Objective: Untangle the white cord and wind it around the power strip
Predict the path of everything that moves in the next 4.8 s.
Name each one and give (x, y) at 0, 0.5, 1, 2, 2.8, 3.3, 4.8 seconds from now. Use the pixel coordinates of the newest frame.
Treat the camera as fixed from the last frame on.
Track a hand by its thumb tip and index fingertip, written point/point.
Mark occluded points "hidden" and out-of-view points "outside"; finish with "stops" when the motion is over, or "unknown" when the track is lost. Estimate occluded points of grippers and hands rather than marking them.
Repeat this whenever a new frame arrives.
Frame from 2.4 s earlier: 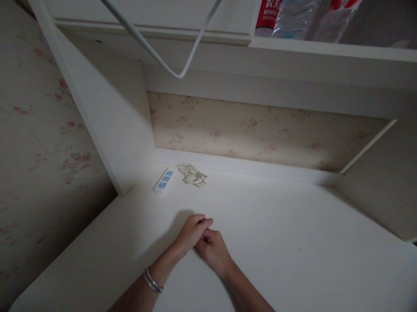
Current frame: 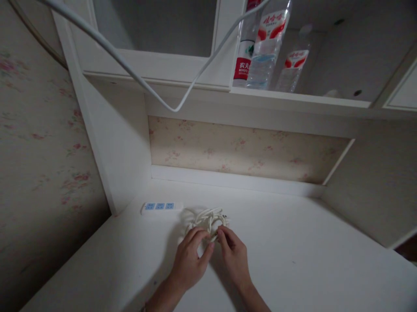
left hand: (212, 243)/(212, 239) (203, 232)/(206, 232) (201, 228)/(203, 231) (202, 235)/(207, 230) (205, 235)/(211, 232) (204, 235)/(206, 222) (208, 244)/(205, 242)
right hand: (220, 232)/(216, 230) (223, 228)/(218, 221) (222, 228)/(222, 219) (226, 225)/(226, 223) (224, 226)/(223, 228) (220, 228)/(219, 233) (223, 230)/(223, 224)

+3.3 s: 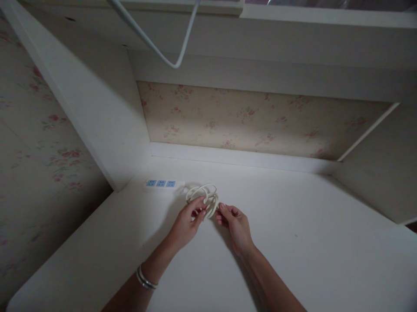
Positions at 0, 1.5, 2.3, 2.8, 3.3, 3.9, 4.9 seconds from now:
left hand: (205, 211)/(207, 199) (209, 219)/(206, 218) (209, 215)/(206, 219) (208, 213)/(209, 217) (208, 214)/(208, 214) (205, 211)/(206, 213) (208, 213)/(203, 218)
right hand: (222, 205)/(220, 209) (224, 207)/(225, 201) (216, 209)/(219, 208) (217, 207)/(218, 207) (216, 209)/(220, 208) (214, 208)/(219, 209) (213, 211)/(212, 209)

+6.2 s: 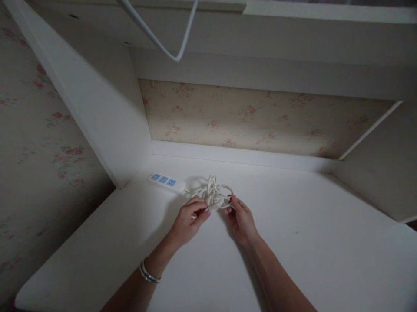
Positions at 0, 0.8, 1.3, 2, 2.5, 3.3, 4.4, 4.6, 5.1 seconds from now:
white power cord with plug: (212, 193) (214, 193) (215, 195) (219, 197) (221, 192) (232, 192) (239, 195) (241, 196) (243, 197)
left hand: (210, 212)/(211, 213) (215, 226)/(222, 226) (196, 202)/(197, 204) (210, 214)/(213, 216) (214, 230)/(219, 228) (212, 225)/(208, 222) (213, 225)/(214, 218) (209, 220)/(212, 212) (202, 212)/(203, 203)
right hand: (232, 196)/(228, 197) (235, 196)/(233, 193) (235, 196)/(232, 194) (236, 201)/(234, 199) (217, 216)/(217, 204) (259, 195)/(258, 193) (282, 201)/(283, 199) (241, 211)/(240, 210) (225, 209)/(222, 205)

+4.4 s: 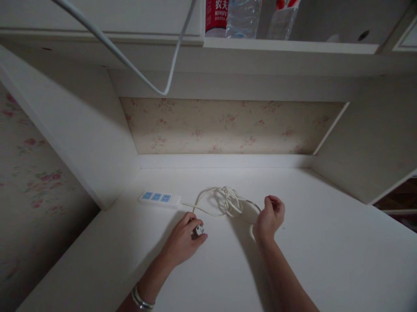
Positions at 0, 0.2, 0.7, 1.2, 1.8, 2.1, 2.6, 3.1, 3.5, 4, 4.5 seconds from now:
white power cord with plug: (227, 200) (228, 202) (231, 201) (229, 199) (224, 205) (222, 208) (226, 209) (225, 222) (220, 229) (207, 234) (201, 230)
white power strip with blue sockets: (158, 198) (158, 198) (158, 198) (159, 201) (153, 203) (144, 204) stops
left hand: (205, 234)/(205, 227) (201, 230)/(203, 221) (194, 223)/(193, 213) (196, 224)/(199, 226) (197, 227)/(201, 231) (202, 228)/(207, 220) (205, 227)/(208, 225) (200, 217)/(205, 211) (207, 223)/(208, 219) (206, 220)/(207, 222) (192, 211)/(196, 215)
right hand: (266, 200)/(267, 199) (228, 216)/(227, 215) (216, 216)/(213, 212) (216, 211)/(211, 211) (207, 225)/(203, 227) (203, 186)/(202, 179) (216, 172)/(218, 180) (250, 184)/(248, 186) (244, 193)/(243, 191) (219, 204)/(216, 203) (219, 206)/(214, 206)

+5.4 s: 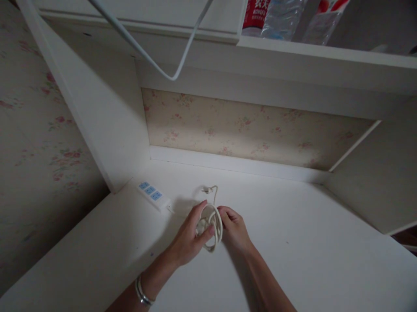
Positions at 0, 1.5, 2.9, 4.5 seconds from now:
white power cord with plug: (210, 224) (201, 234) (200, 227) (201, 231)
left hand: (211, 228)/(206, 202) (200, 207)/(201, 211) (193, 205)/(194, 209) (207, 221)/(202, 214)
right hand: (219, 211)/(214, 213) (220, 215)/(211, 213) (231, 215)/(224, 219) (255, 200)/(251, 203)

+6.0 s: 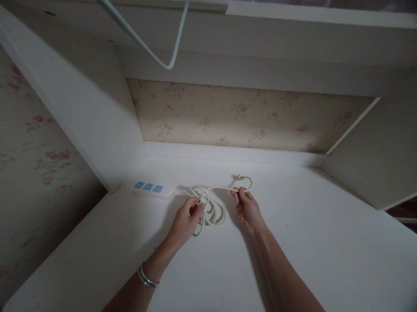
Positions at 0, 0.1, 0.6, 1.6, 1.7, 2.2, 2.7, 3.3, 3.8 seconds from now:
white power cord with plug: (207, 208) (208, 209) (208, 212) (201, 213) (202, 215) (208, 214) (208, 211) (210, 208) (212, 205)
right hand: (240, 189)/(241, 191) (239, 190)/(239, 191) (231, 194)/(231, 191) (202, 218)/(200, 217) (202, 219)/(205, 220) (217, 200)/(220, 197) (226, 194)/(223, 202) (232, 199)/(226, 193) (223, 200)/(226, 194)

